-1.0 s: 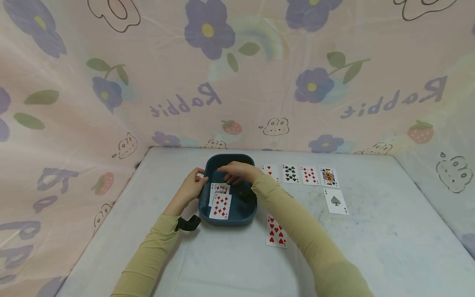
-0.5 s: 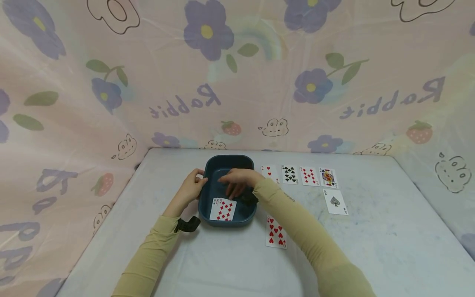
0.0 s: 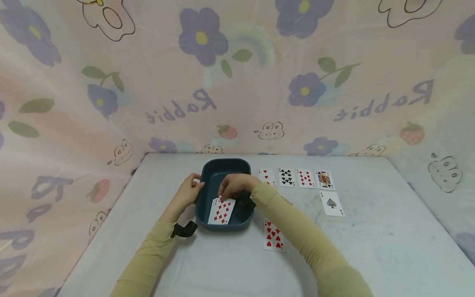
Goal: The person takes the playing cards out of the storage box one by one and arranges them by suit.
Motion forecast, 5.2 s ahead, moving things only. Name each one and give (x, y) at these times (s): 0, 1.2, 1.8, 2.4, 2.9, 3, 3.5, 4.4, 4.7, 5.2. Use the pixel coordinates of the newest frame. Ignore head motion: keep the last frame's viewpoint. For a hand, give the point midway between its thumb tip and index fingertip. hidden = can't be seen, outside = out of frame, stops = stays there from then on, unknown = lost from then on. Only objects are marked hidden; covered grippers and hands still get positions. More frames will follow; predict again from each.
ten of diamonds card: (222, 211) (236, 166) (276, 172) (303, 190) (307, 196) (307, 197) (310, 200) stops
right hand: (222, 200) (250, 168) (286, 182) (315, 200) (318, 208) (318, 208) (321, 210) (324, 210) stops

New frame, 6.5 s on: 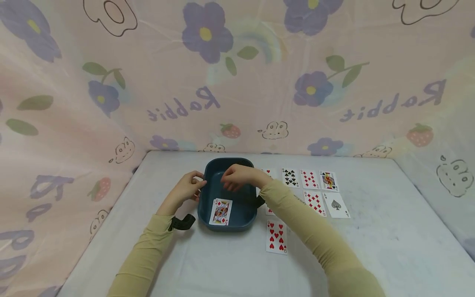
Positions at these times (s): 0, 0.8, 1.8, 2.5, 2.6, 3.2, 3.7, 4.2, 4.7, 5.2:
queen of diamonds card: (221, 212) (223, 213) (222, 191) (249, 182) (256, 185) (294, 196) (312, 211) (329, 219) (329, 232) (323, 236)
right hand: (224, 182) (220, 198) (229, 183) (258, 173) (265, 176) (308, 205) (325, 221) (343, 232) (344, 244) (337, 245)

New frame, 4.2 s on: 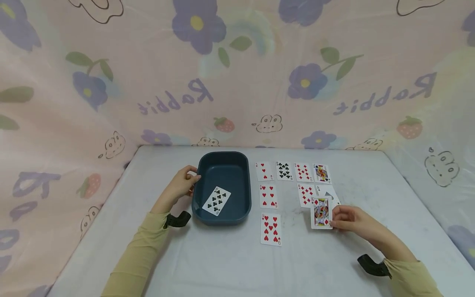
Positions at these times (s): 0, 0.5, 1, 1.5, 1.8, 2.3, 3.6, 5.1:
queen of diamonds card: (321, 212) (322, 225) (316, 229) (318, 230) (317, 231) (323, 230) stops
right hand: (335, 224) (336, 235) (330, 236) (332, 237) (332, 237) (329, 226) (220, 173) (216, 190)

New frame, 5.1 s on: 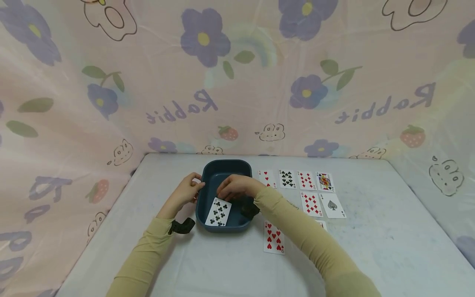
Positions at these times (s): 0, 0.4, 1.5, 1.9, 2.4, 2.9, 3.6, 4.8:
nine of clubs card: (218, 212) (220, 209) (282, 193) (292, 200) (292, 204) stops
right hand: (219, 196) (221, 195) (294, 200) (305, 209) stops

